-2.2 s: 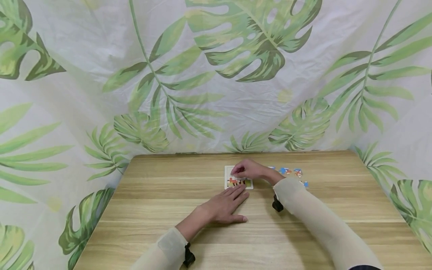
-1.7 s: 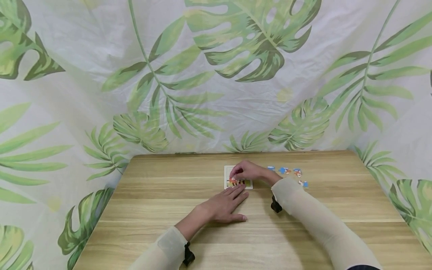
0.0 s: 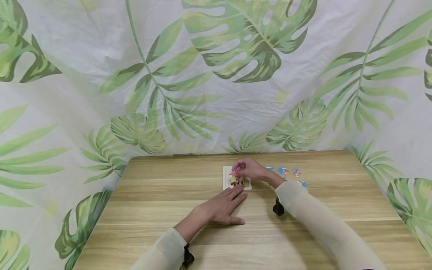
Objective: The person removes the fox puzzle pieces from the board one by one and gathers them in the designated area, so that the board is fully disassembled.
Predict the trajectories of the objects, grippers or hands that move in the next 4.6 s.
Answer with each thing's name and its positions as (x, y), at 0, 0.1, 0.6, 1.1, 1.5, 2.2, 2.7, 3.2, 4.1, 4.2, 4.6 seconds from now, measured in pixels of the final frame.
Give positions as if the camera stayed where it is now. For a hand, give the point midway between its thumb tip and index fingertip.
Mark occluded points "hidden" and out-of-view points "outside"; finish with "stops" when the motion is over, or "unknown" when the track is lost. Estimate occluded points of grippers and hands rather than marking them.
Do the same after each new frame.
orange and pale yellow puzzle piece: (233, 178) (234, 177) (241, 178) (248, 181) (256, 185) (271, 192) (274, 194) stops
right hand: (226, 172) (227, 172) (234, 173) (241, 175) (249, 180) (262, 187) (266, 189) (268, 189) (266, 189) (265, 188) (257, 183)

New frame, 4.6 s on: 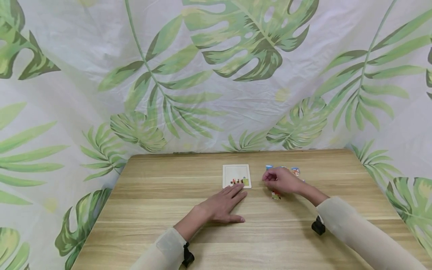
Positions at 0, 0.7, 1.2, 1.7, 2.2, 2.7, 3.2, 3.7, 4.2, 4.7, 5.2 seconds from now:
right hand: (256, 182) (243, 174) (237, 171) (231, 172) (228, 174) (227, 177) (227, 178) (227, 178) (227, 177) (229, 174) (235, 174)

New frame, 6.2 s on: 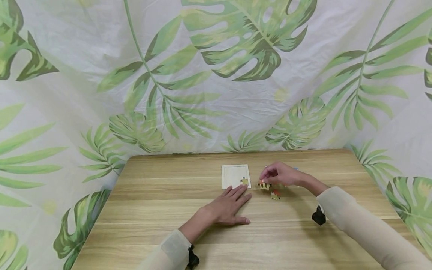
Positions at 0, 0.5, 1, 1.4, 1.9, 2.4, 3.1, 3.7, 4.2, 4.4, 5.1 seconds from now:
yellow puzzle piece with fox legs: (264, 184) (273, 189) (284, 193) (288, 196) stops
right hand: (254, 180) (264, 184) (273, 187) (278, 190) (279, 192) (278, 192) (265, 183) (248, 177) (239, 177) stops

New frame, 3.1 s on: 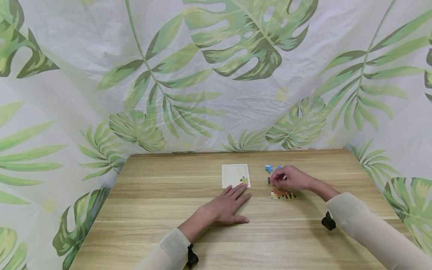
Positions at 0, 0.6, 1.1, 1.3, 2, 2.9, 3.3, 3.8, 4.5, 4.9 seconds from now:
yellow-green corner puzzle piece: (244, 181) (244, 181) (244, 181) (245, 181) (245, 180) (244, 181) (245, 179) (251, 181) (260, 183) (266, 186)
right hand: (265, 183) (248, 176) (239, 176) (238, 177) (237, 178) (237, 177) (238, 176) (243, 175) (252, 180) (258, 181)

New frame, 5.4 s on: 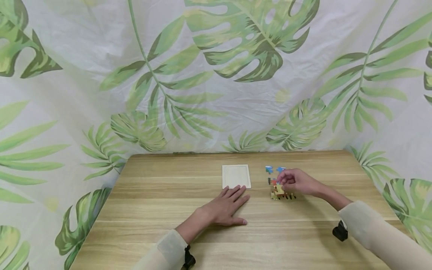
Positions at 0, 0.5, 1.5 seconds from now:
yellow-green corner puzzle piece: (279, 189) (291, 193) (305, 197)
right hand: (271, 185) (282, 188) (296, 192)

